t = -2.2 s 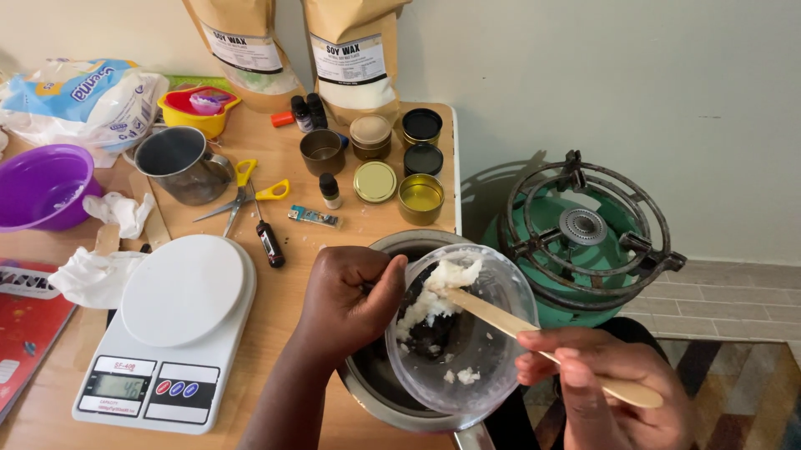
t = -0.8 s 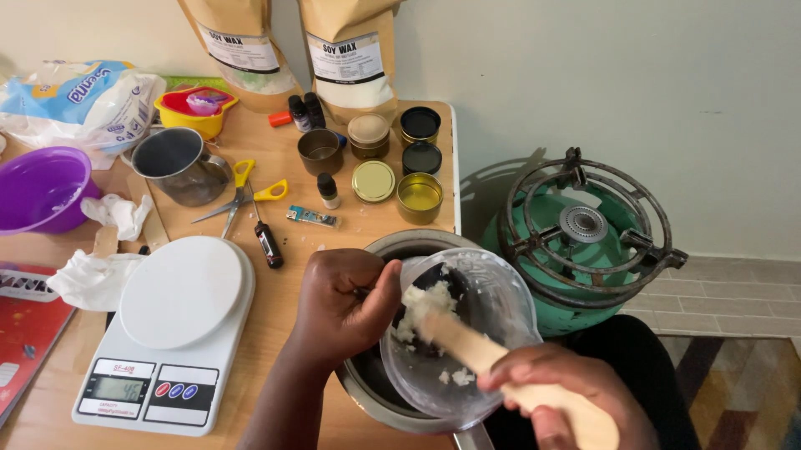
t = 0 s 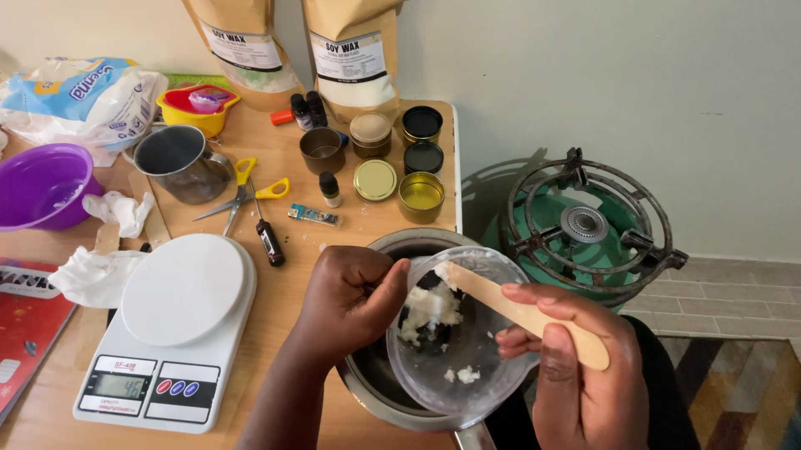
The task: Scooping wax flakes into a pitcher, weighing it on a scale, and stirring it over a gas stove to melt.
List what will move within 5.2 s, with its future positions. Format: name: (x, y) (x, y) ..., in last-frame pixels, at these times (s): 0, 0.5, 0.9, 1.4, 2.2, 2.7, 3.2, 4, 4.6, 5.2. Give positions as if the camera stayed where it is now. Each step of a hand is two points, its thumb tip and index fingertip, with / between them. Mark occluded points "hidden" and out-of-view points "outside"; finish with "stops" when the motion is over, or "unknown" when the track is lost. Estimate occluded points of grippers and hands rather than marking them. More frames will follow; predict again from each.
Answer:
wooden stirring stick: (523, 312) (443, 381) (525, 368) (495, 336) (486, 399) (499, 380) (494, 369) (537, 388) (517, 378) (508, 377)
right hand: (560, 336)/(549, 315) outside (582, 441)/(551, 424) (523, 379)/(498, 358) outside/(541, 417) outside/(532, 408) outside/(485, 407) (561, 402)/(539, 410) (544, 394)/(526, 402) (529, 399)/(518, 402)

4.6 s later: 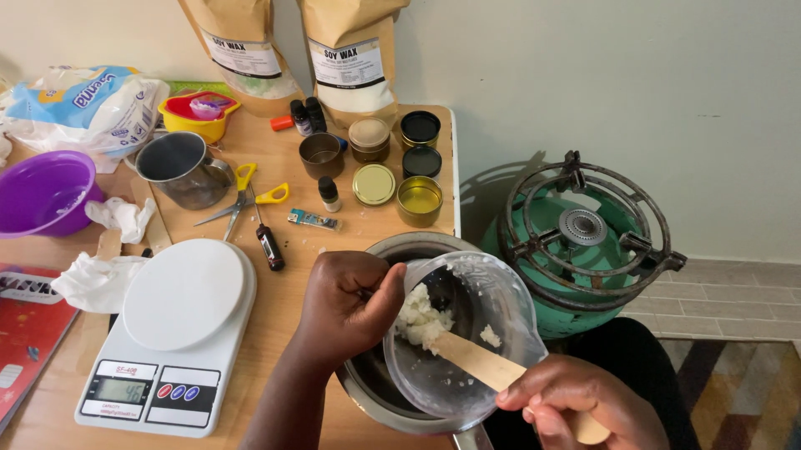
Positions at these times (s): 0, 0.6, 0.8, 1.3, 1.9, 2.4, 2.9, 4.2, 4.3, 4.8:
wooden stirring stick: (513, 380) (505, 379) (502, 379) (476, 369) (507, 355) (487, 374) (484, 341) (484, 366) (480, 363) (492, 348)
right hand: (540, 395)/(522, 404) (525, 400)/(514, 403) (521, 403)/(511, 405) (495, 395)/(490, 398) (564, 381)/(523, 360) (499, 444)/(479, 401) (488, 410)/(476, 386) (489, 442)/(480, 399) (487, 416)/(479, 401) (516, 423)/(496, 390)

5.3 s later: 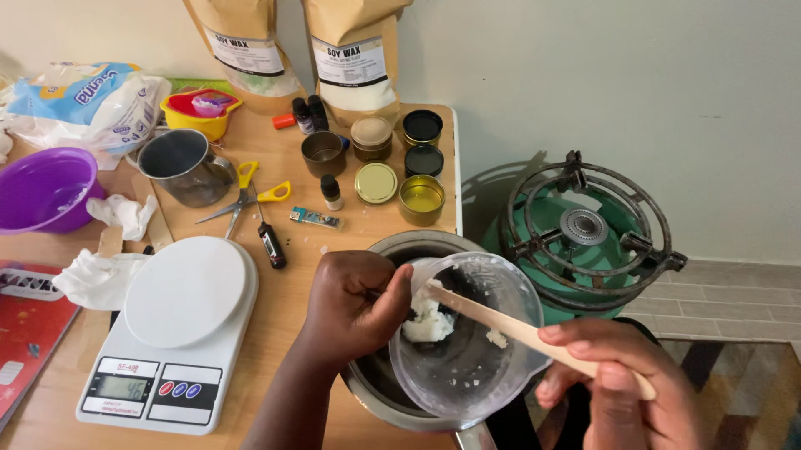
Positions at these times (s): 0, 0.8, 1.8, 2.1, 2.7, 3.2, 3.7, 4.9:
wooden stirring stick: (536, 339) (486, 344) (520, 351) (500, 339) (472, 364) (523, 307) (438, 387) (518, 334)
right hand: (611, 370)/(572, 353) (492, 415)/(478, 392) (547, 384)/(531, 375) (520, 396)/(507, 377) (478, 447)/(464, 414) (576, 317)/(546, 305) outside/(436, 424) (536, 356)/(511, 338)

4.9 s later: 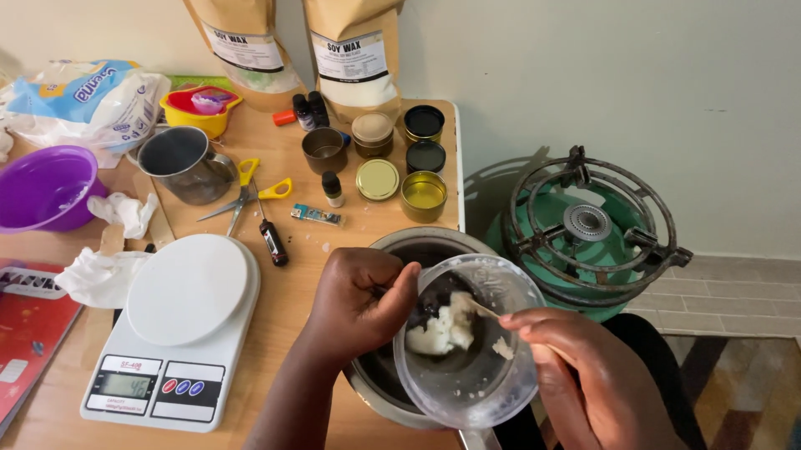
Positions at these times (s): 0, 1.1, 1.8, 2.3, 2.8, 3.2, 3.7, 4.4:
wooden stirring stick: (523, 331) (515, 348) (513, 368) (535, 371) (539, 386) (538, 390) (502, 386) (504, 361)
right hand: (541, 353)/(516, 335) (564, 447)/(547, 373) (554, 369)/(518, 370) (582, 444)/(571, 384) (578, 448)/(562, 407) outside/(563, 410) (524, 448)/(506, 397) outside/(538, 418)

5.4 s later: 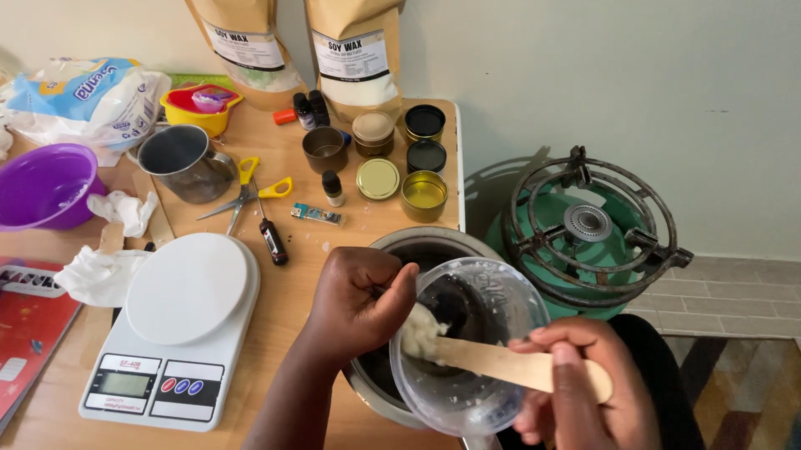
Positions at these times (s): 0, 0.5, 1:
wooden stirring stick: (521, 366) (530, 348) (531, 362)
right hand: (560, 351)/(535, 343) (571, 362)/(549, 325) (546, 384)/(518, 351)

